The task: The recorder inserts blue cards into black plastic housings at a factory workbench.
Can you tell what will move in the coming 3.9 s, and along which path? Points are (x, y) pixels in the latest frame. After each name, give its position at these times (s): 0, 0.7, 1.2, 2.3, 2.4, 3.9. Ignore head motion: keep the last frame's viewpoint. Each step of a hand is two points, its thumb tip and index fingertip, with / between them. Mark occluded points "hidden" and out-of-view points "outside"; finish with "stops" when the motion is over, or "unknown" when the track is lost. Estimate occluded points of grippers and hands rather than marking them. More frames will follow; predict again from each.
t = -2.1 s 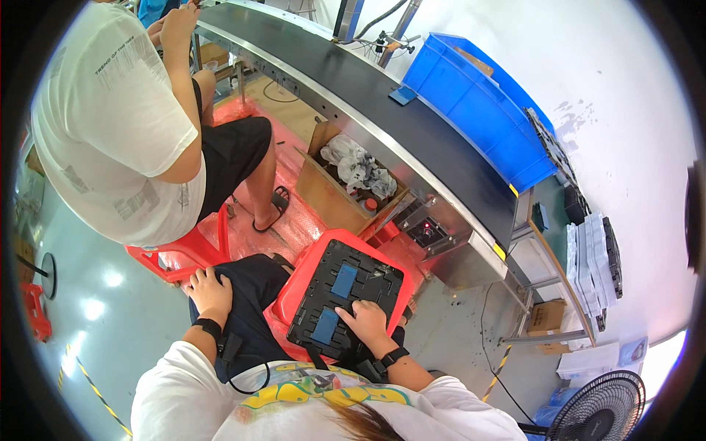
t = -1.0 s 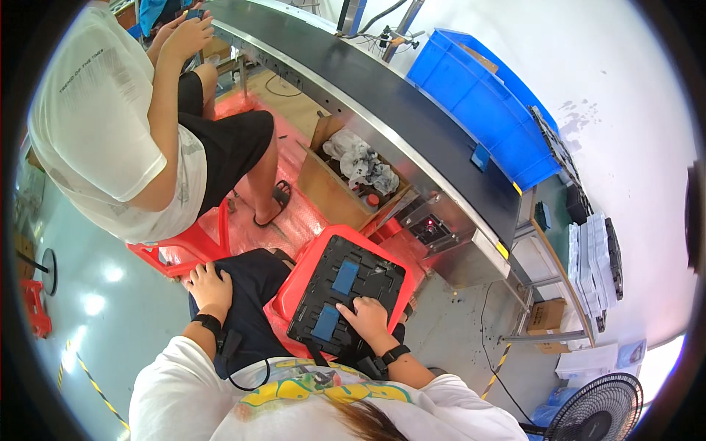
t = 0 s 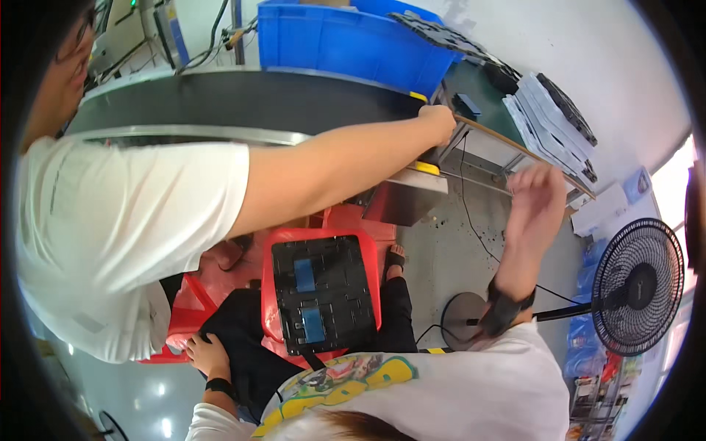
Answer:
blue card: (263, 80) (263, 80) (263, 80) (366, 258) (370, 258) (315, 332)
left hand: (206, 337)/(195, 338) (427, 147)/(426, 145) (236, 297)/(219, 285) (254, 306)/(241, 289) (252, 311)/(246, 295) unknown
right hand: (534, 177)/(521, 177) (450, 111)/(441, 123) (413, 234)/(411, 241) (362, 267)/(360, 269) (362, 268)/(361, 271) (326, 323)/(323, 324)

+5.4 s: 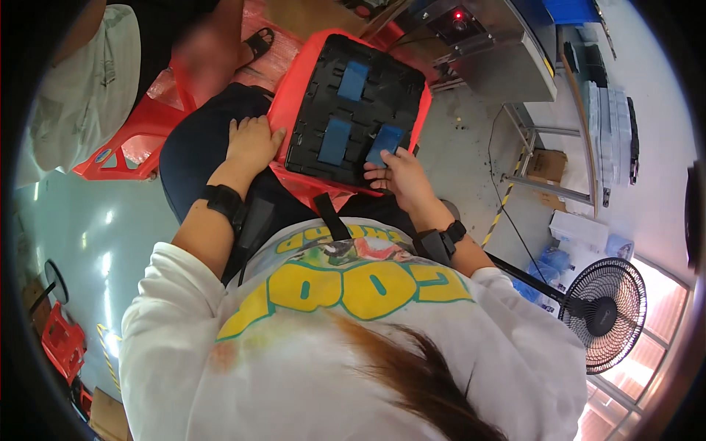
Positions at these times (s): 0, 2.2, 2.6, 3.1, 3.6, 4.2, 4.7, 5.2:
blue card: (385, 144) (371, 83) (377, 105) (373, 90) (381, 92) (378, 102) (383, 99) (384, 99)
right hand: (384, 150)/(381, 154) (355, 120)/(368, 99) (359, 134)/(364, 114) (354, 134)/(365, 110) (361, 135)/(370, 108) (380, 81)/(392, 75) (387, 85)/(396, 79) (392, 86)/(394, 80)

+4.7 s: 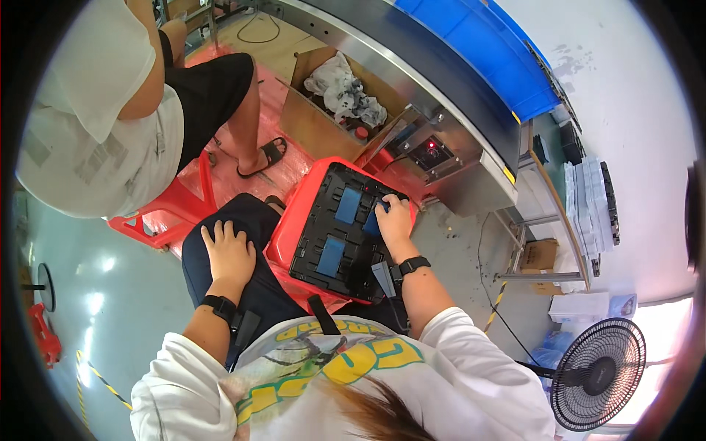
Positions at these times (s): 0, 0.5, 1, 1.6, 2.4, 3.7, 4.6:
blue card: hidden hidden hidden hidden outside (393, 11) (469, 47)
right hand: (379, 206)/(387, 200) (382, 207)/(385, 201) (383, 209)/(386, 204) (379, 216)/(382, 196) (385, 188)/(379, 181) (390, 18)/(407, 2) (470, 61)/(487, 51)

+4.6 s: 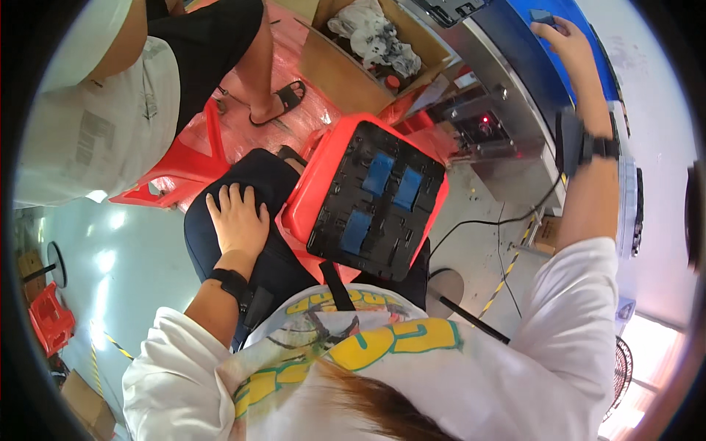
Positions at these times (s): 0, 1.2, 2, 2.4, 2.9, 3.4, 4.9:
blue card: (542, 18) (368, 230) hidden hidden hidden hidden hidden
black plastic tray: (450, 9) (467, 48) (349, 158) (352, 190) (368, 189) (376, 190) (386, 201)
left hand: (262, 207)/(248, 188) (492, 54)/(470, 67) (306, 162)/(314, 156) (307, 197)/(297, 185) (331, 193)/(313, 192) (337, 198)/(318, 198) (352, 199)/(335, 190)
right hand: (535, 30)/(550, 23) (376, 232)/(384, 213) (450, 214)/(423, 206) (397, 212)/(423, 197) (410, 210)/(421, 202) (414, 212)/(419, 219) outside/(532, 23)

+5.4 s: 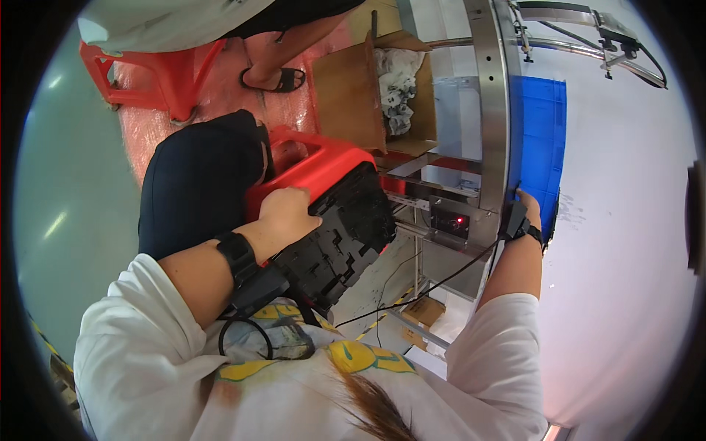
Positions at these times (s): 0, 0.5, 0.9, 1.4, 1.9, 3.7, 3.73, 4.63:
blue card: hidden (537, 223) (393, 221) (356, 213) stops
left hand: (320, 223)/(304, 211) (321, 222)/(306, 208) (318, 220)/(309, 205) (323, 216)/(309, 205) (332, 223)/(315, 207) (328, 220)/(311, 211) (327, 219)/(310, 211) (310, 199)/(300, 201)
right hand: (523, 188)/(513, 200) (534, 212)/(528, 222) (400, 210)/(390, 222) (350, 214)/(362, 222) (363, 220)/(372, 203) (508, 117)/(505, 108) (520, 111)/(518, 103) (527, 158)/(541, 156)

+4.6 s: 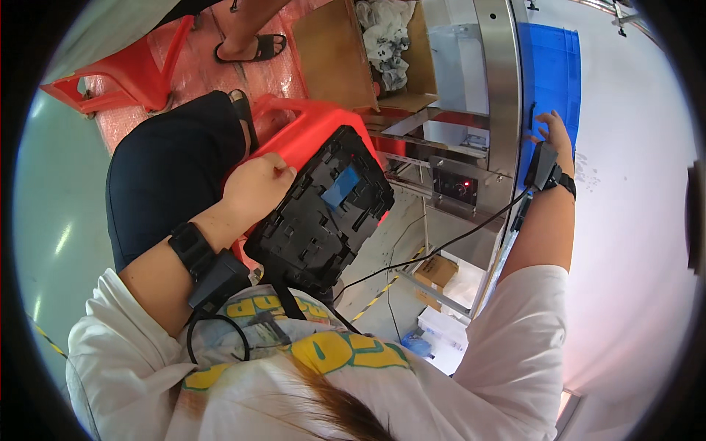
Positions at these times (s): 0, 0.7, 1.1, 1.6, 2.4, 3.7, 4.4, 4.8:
blue card: (532, 116) (533, 189) (538, 205) (384, 210) (366, 201) (374, 195) stops
left hand: (291, 171)/(281, 174) (289, 162)/(284, 168) (294, 162)/(286, 166) (305, 172)/(291, 178) (307, 176)/(292, 180) (313, 177)/(301, 176) (307, 143)/(303, 140) (310, 149)/(304, 147)
right hand: (538, 114)/(553, 112) (528, 181)/(552, 179) (545, 207)/(551, 199) (400, 208)/(401, 192) (373, 206)/(380, 183) (359, 199)/(382, 181) (348, 211)/(355, 204) (349, 210)/(357, 205)

